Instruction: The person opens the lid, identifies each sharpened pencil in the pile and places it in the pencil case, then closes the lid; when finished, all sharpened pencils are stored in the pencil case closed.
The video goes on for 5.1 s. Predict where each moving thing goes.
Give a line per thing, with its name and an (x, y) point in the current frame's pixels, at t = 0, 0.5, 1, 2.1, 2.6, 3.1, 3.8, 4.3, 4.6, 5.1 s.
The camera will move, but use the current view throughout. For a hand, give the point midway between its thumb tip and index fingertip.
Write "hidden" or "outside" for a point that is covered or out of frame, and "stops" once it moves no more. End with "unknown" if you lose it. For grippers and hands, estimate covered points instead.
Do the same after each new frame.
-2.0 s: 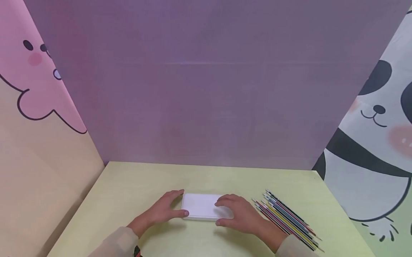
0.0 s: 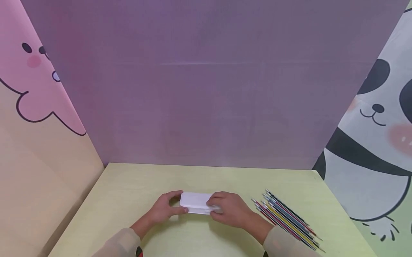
right hand: (218, 205) (219, 207) (221, 205) (242, 198) (242, 184) (242, 178) (240, 180) (241, 181) (244, 180) (268, 186)

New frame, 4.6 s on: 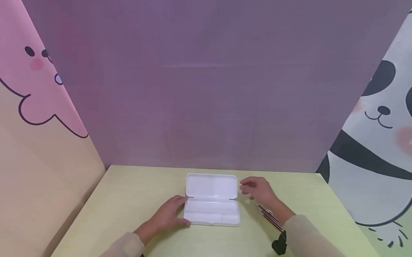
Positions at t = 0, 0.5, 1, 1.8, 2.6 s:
right hand: (247, 183) (272, 189) (295, 203) stops

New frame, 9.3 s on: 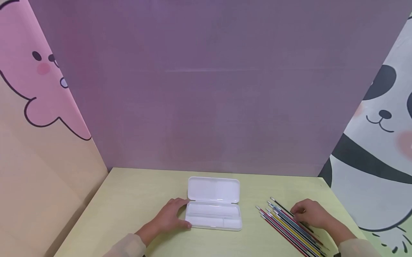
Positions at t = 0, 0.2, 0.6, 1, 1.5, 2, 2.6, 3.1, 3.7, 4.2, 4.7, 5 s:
black pencil: (292, 215) (292, 215) (289, 206) (265, 194) (233, 192) (215, 202) (214, 212) stops
right hand: (296, 211) (296, 211) (294, 204) (271, 193) (242, 192) (226, 200) (224, 208) (224, 210) (227, 206) (252, 196) (281, 202) (291, 207)

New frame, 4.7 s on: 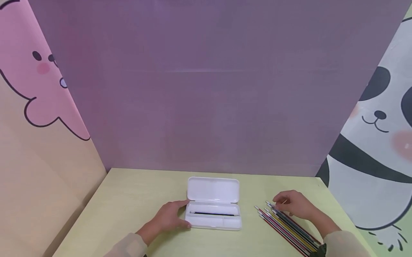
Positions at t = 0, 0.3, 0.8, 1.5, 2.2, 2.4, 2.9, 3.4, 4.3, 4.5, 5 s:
red striped pencil: (298, 225) (298, 225) (298, 225) (295, 222) (295, 214) (286, 207) (253, 195) (227, 198) (215, 210) stops
right hand: (279, 202) (289, 206) (294, 211) (292, 212) (289, 204) (280, 198) (251, 189) (226, 194) (213, 205) stops

